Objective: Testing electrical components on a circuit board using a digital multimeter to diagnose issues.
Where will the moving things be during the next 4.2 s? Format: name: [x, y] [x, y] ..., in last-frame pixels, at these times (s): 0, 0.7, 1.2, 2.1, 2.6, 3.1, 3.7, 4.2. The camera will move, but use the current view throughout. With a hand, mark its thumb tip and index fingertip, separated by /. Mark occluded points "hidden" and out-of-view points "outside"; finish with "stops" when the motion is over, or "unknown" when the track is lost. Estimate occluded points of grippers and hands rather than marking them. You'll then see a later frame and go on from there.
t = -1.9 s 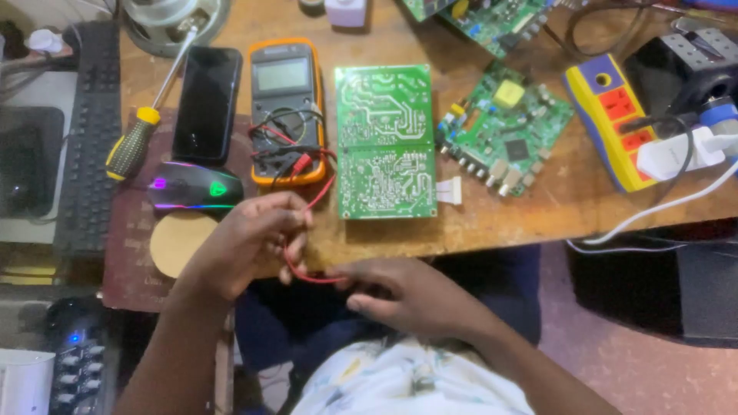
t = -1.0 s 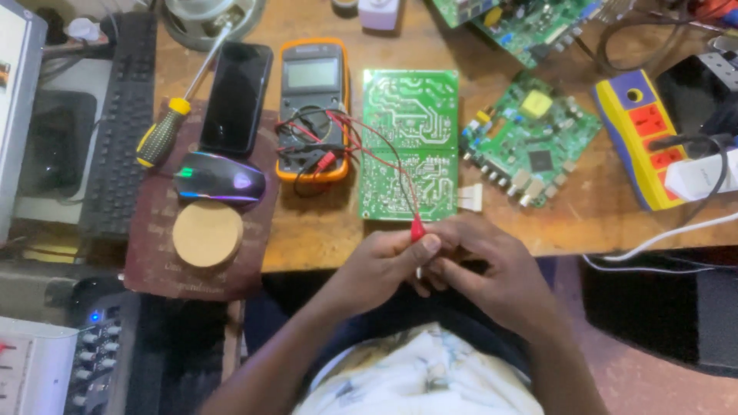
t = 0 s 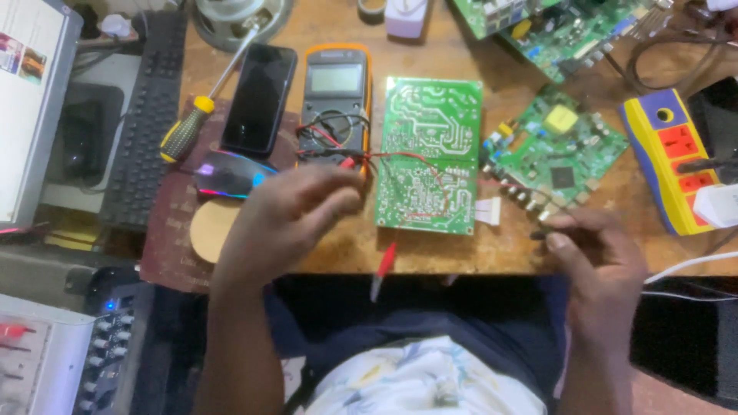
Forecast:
red multimeter test lead clip: [386, 261] [386, 261] [371, 227] [345, 170] [351, 174] [316, 144] [398, 182] [416, 174]
black multimeter test lead clip: [547, 235] [442, 123] [378, 83] [368, 81] [487, 131] [549, 184] [524, 172] [508, 178]
left hand: [358, 197]/[365, 193] [346, 149]/[360, 126] [434, 254]/[408, 251] [362, 170]/[365, 156] [379, 180]/[373, 170] [353, 138]/[340, 126] [433, 192]/[430, 180] [438, 166]/[437, 173]
right hand: [551, 237]/[561, 221] [442, 132]/[444, 119] [355, 92]/[359, 82] [355, 94]/[356, 73] [476, 125]/[488, 116] [534, 171]/[551, 170] [510, 174]/[520, 160] [492, 178]/[499, 163]

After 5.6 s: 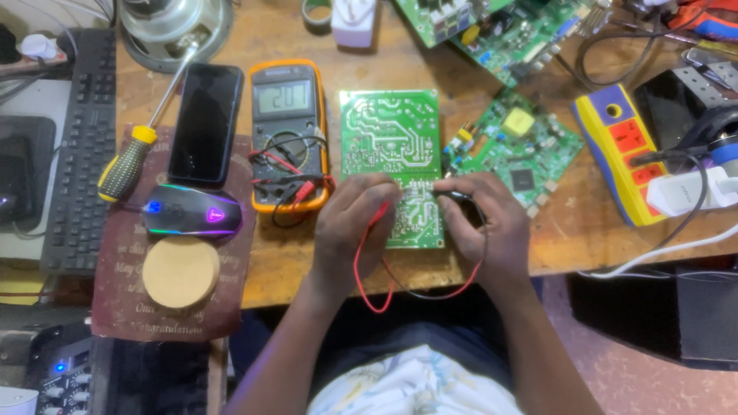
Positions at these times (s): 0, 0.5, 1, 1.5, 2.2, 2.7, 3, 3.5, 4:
left hand: [398, 195]/[403, 199] [401, 195]/[407, 194] [405, 197]/[408, 195] [403, 196]/[407, 193] [402, 193]/[408, 191] [402, 198]/[411, 192] [403, 195]/[410, 193] [405, 208]/[406, 216] [408, 212]/[405, 217]
right hand: [442, 196]/[439, 184] [446, 194]/[444, 181] [445, 195]/[441, 182] [440, 195]/[434, 182] [437, 196]/[433, 182] [438, 196]/[434, 181] [438, 196]/[434, 184] [455, 201]/[448, 200] [456, 201]/[447, 199]

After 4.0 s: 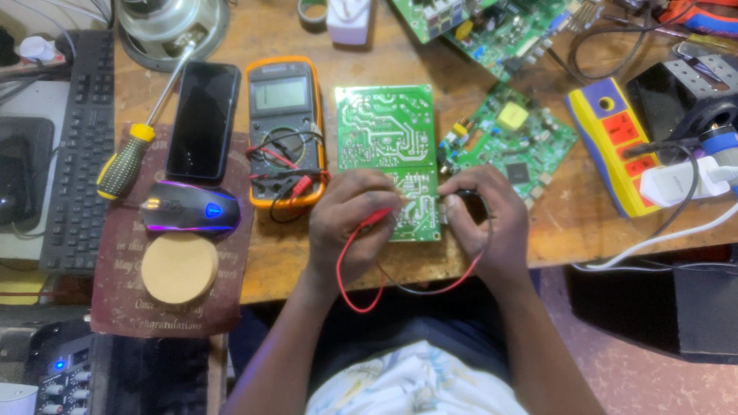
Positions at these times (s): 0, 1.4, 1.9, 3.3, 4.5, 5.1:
red multimeter test lead clip: [375, 217] [373, 212] [373, 211] [363, 209] [360, 211] [323, 227]
black multimeter test lead clip: [465, 195] [452, 201] [450, 200] [457, 190] [474, 193] [456, 194]
rectangular green circuit board with silver traces: [387, 164] [387, 164] [387, 164] [387, 164] [401, 171] [398, 170]
left hand: [403, 204]/[401, 209] [397, 201]/[399, 205] [396, 200]/[398, 205] [381, 191]/[386, 187] [381, 198]/[380, 193] [339, 217]/[340, 210]
right hand: [451, 194]/[442, 192] [431, 199]/[426, 188] [431, 197]/[426, 186] [443, 189]/[438, 178] [458, 190]/[452, 181] [438, 191]/[438, 176]

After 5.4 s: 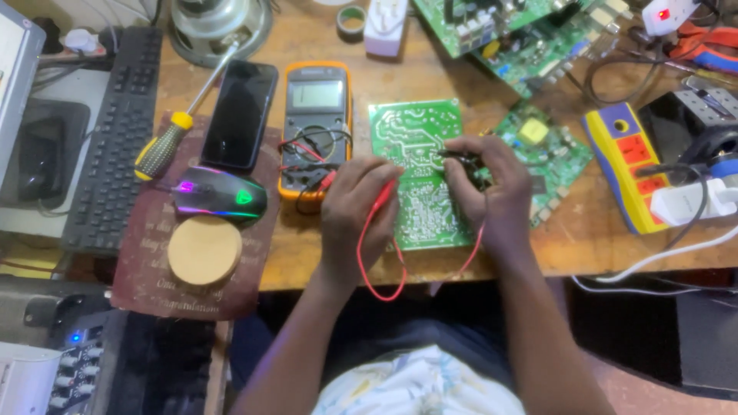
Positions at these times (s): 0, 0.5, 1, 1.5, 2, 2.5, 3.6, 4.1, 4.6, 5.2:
red multimeter test lead clip: [384, 195] [397, 180] [398, 181] [398, 180] [364, 196] [146, 261] [219, 292] [196, 275] [203, 273] [202, 275]
black multimeter test lead clip: [466, 160] [457, 167] [452, 180] [452, 180] [442, 170] [336, 212] stops
black computer mouse with RGB lights: [220, 194] [220, 194] [220, 194] [220, 194] [220, 194] [186, 197] [218, 221] stops
left hand: [394, 179]/[402, 171] [411, 164]/[412, 160] [412, 165]/[412, 161] [411, 165]/[410, 161] [380, 179]/[384, 175] [139, 249]/[138, 242] [208, 280]/[217, 282] [180, 273]/[180, 258] [185, 265]/[189, 265] [184, 271]/[189, 270]
right hand: [446, 162]/[447, 145] [442, 171]/[442, 151] [433, 180]/[434, 162] [435, 180]/[435, 163] [428, 173]/[425, 156] [163, 216]/[131, 199] [180, 264]/[150, 248] [182, 267]/[144, 236] [189, 257]/[161, 222] [178, 260]/[150, 244]

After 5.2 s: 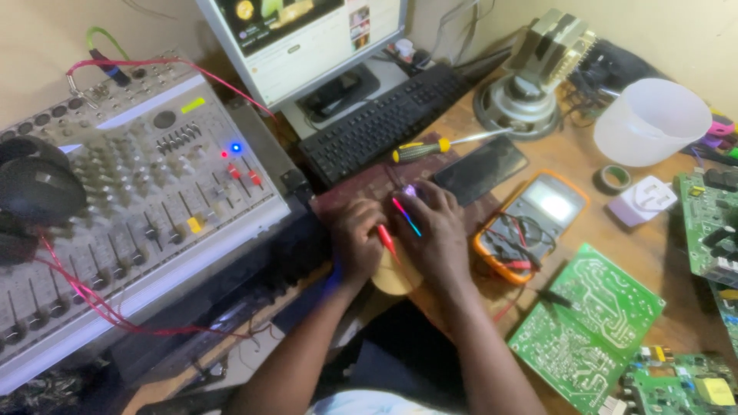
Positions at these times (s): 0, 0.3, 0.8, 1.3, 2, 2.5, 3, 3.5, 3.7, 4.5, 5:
red multimeter test lead clip: [385, 237] [385, 237] [388, 237] [387, 236] [385, 235] [385, 235] [385, 234] [388, 232] [389, 227] [394, 201] [505, 317]
black multimeter test lead clip: [556, 297] [556, 297] [556, 297] [556, 297] [556, 297] [556, 297] [556, 297] [556, 297] [556, 297] [556, 297] [564, 335]
black computer mouse with RGB lights: [413, 210] [414, 210] [416, 211] [415, 210] [413, 210] [413, 209] [413, 208] [414, 207] [417, 213] [418, 196] [418, 196]
left hand: [377, 225]/[384, 228] [379, 223]/[385, 227] [380, 221]/[386, 227] [379, 222]/[385, 225] [379, 219]/[385, 223] [380, 218]/[385, 223] [380, 218]/[386, 222] [379, 218]/[383, 220] [388, 221]/[390, 219] [384, 195]/[381, 199] [511, 301]/[553, 293]
right hand: [394, 219]/[393, 197] [395, 217]/[395, 196] [399, 220]/[397, 198] [397, 218]/[397, 198] [396, 219]/[395, 197] [397, 218]/[395, 194] [396, 217]/[396, 194] [396, 216]/[402, 190] [413, 231]/[421, 201] [454, 241]/[458, 213] [550, 326]/[553, 312]

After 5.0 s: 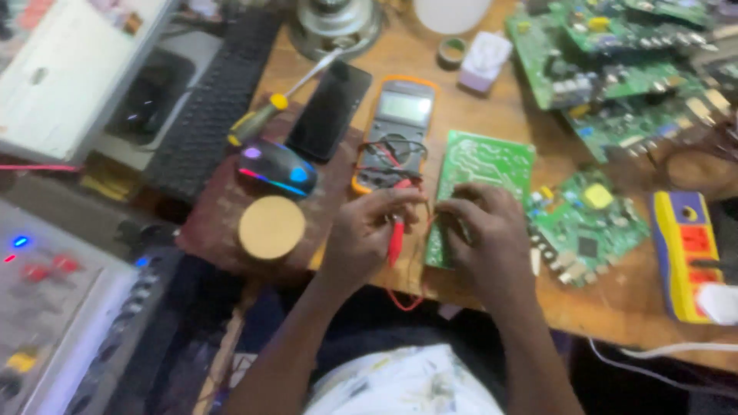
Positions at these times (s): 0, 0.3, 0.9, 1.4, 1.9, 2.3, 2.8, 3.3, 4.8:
red multimeter test lead clip: [395, 240] [421, 252] [462, 250] [435, 200] [450, 218] stops
black multimeter test lead clip: [452, 224] [544, 211] [511, 250] [542, 228] [526, 209] [520, 214] [521, 215] [521, 209] [516, 215]
left hand: [396, 219]/[422, 193] [427, 232]/[450, 232] [476, 227]/[490, 215] [461, 198]/[469, 193] [482, 205]/[481, 204] stops
right hand: [443, 220]/[438, 207] [540, 211]/[539, 203] [478, 237]/[480, 230] [526, 219]/[538, 212] [504, 204]/[517, 189] [500, 206]/[506, 196] [503, 209]/[505, 199] [507, 202]/[507, 191] [502, 211]/[500, 202]

